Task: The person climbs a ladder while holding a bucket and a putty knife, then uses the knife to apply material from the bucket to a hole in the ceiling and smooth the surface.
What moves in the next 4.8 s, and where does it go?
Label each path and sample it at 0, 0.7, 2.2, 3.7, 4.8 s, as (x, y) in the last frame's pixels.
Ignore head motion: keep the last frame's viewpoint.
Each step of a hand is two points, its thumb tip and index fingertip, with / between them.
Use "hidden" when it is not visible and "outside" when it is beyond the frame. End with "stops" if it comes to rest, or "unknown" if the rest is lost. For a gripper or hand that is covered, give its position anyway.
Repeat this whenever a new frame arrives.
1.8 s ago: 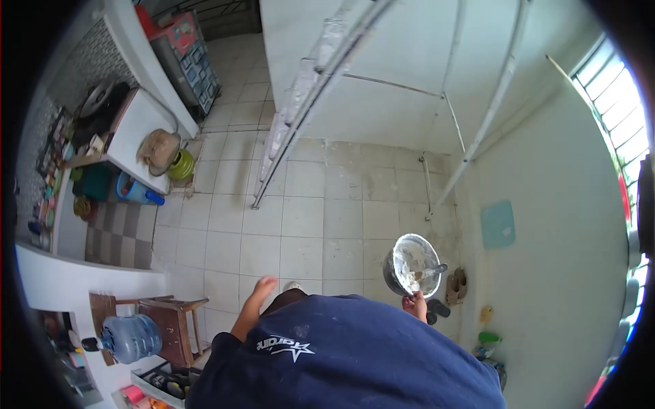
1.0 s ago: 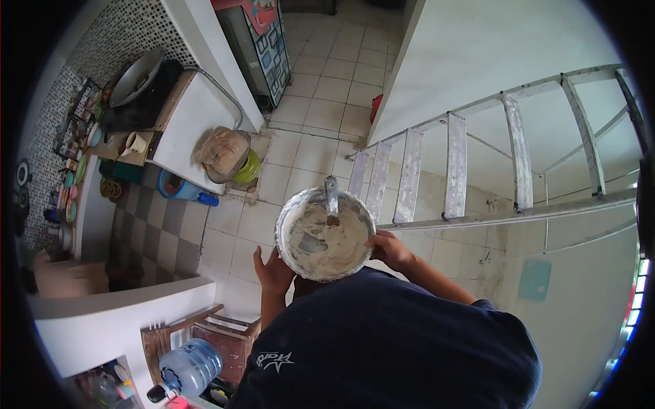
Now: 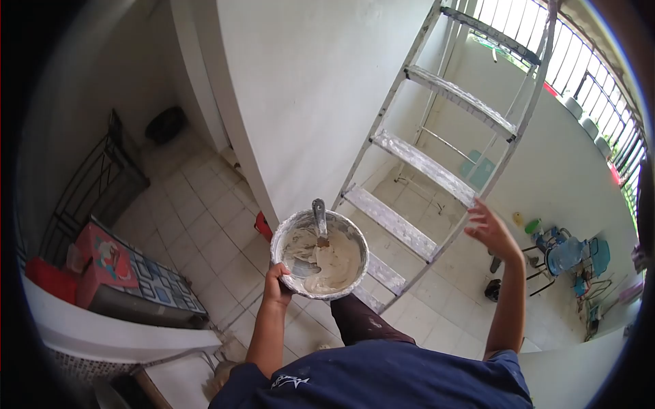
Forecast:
bucket of putty: (319, 255) (352, 121) outside stops
putty knife: (320, 225) (350, 94) outside outside hidden
left hand: (285, 270)/(296, 254) (296, 132)/(313, 123) outside unknown
right hand: (466, 232)/(474, 198) (466, 118)/(485, 86) (342, 96)/(368, 62) outside unknown

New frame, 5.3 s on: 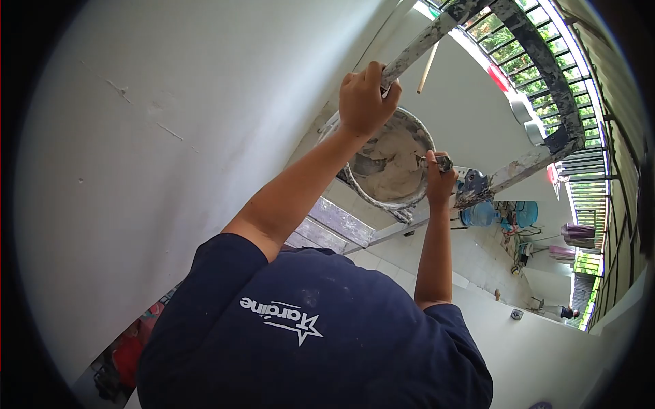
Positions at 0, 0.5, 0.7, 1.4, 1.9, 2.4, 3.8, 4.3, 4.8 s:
putty knife: (432, 162) (440, 163) (429, 166) (445, 177) (406, 185) (413, 182) (441, 217) (414, 221) (445, 251)
left hand: (396, 81)/(385, 73) (383, 97)/(370, 75) (358, 132)/(335, 116) stops
right hand: (431, 153)/(430, 160) (444, 153)/(440, 162) (426, 157)/(427, 165) (460, 165)/(452, 168) (392, 198)/(414, 185) (411, 178)/(426, 184) (463, 232)/(437, 224) (423, 237)/(410, 237) (458, 266)/(450, 264)

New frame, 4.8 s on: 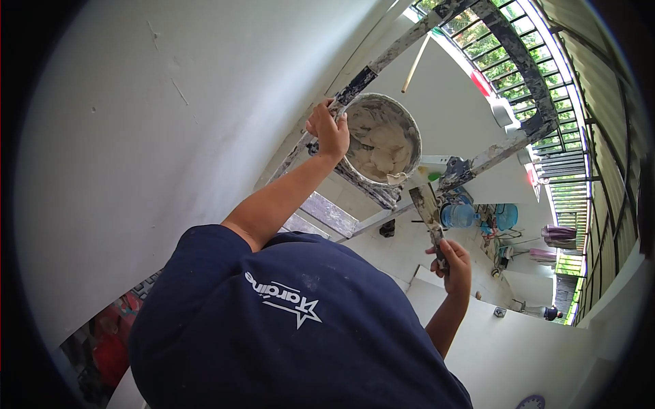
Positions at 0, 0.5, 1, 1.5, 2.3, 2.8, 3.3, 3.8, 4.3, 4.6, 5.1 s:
putty knife: (432, 227) (415, 177) (436, 164) (410, 166) (403, 164) (399, 157) (433, 171) (420, 144) (393, 160) (401, 133) (385, 162)
left hand: (344, 116)/(332, 101) (344, 115)/(332, 100) (344, 115)/(333, 100) (343, 115)/(333, 100) (344, 115)/(332, 100) (349, 117)/(331, 103) (374, 83)/(367, 62) (374, 85)/(369, 70) stops
right hand: (445, 239)/(437, 240) (429, 179)/(428, 178) (435, 184)/(442, 178) (410, 168)/(416, 160) (411, 164)/(414, 159) (406, 156)/(405, 152) (449, 189)/(446, 181) (424, 162)/(425, 148) (410, 175)/(399, 154) (414, 147)/(411, 139) (399, 181)/(394, 167)

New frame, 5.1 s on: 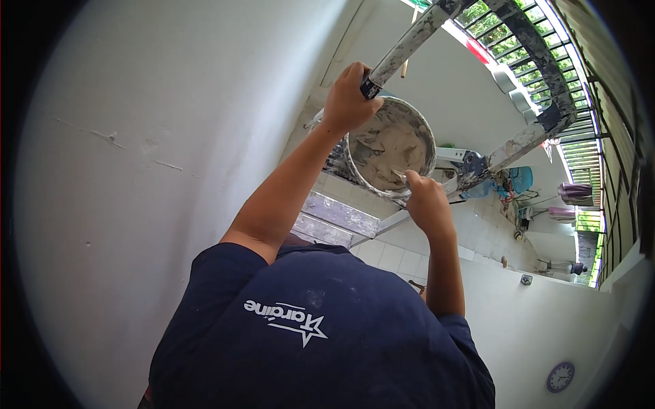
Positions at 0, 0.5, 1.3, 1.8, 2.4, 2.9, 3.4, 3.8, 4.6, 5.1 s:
putty knife: (401, 176) (399, 146) (416, 144) (396, 169) (443, 190) (416, 222) (535, 196) hidden hidden (469, 296)
left hand: (377, 97)/(368, 78) (375, 97)/(368, 79) (375, 95)/(370, 75) (372, 95)/(369, 74) (375, 96)/(371, 76) (372, 98)/(368, 79) (375, 99)/(368, 79) (374, 99)/(365, 78) (374, 100)/(367, 76) (444, 50)/(421, 44)
right hand: (419, 195)/(412, 181) (409, 160)/(399, 145) (425, 153)/(418, 137) (403, 183)/(398, 172) (456, 222)/(451, 205) (414, 231)/(414, 199) (517, 240)/(532, 220) unknown

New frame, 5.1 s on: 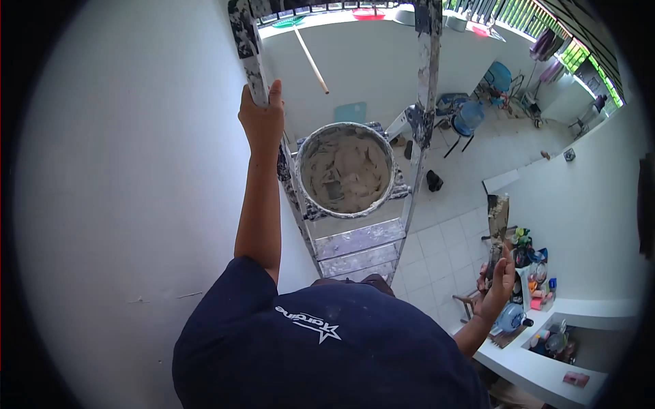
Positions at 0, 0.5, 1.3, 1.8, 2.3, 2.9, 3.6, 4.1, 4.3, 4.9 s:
putty knife: (496, 233) (505, 279) (523, 101) hidden hidden hidden (452, 20) outside outside outside
left hand: (282, 77)/(270, 86) (276, 85)/(258, 82) (272, 107)/(256, 91) (273, 112)/(259, 102) (271, 107)/(256, 98) (268, 102)/(257, 92) (271, 102)/(261, 94) stops
right hand: (506, 258)/(504, 246) (498, 296)/(505, 291) (554, 180)/(541, 143) unknown

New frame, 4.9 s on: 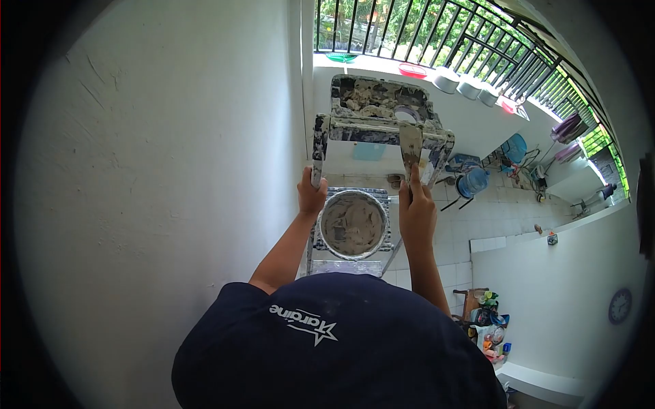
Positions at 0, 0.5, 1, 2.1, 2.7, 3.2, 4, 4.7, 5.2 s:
putty knife: (411, 158) (422, 199) (409, 158) (443, 151) (414, 141) (440, 150) (367, 225) (362, 220) (353, 227)
right hand: (404, 185)/(414, 167) (416, 206)/(416, 193) (416, 170)/(400, 181) (452, 161)/(453, 155) (426, 146)/(422, 141) (463, 154)/(441, 146) (377, 238)/(375, 224) (365, 217)/(368, 213) (357, 226)/(360, 225)

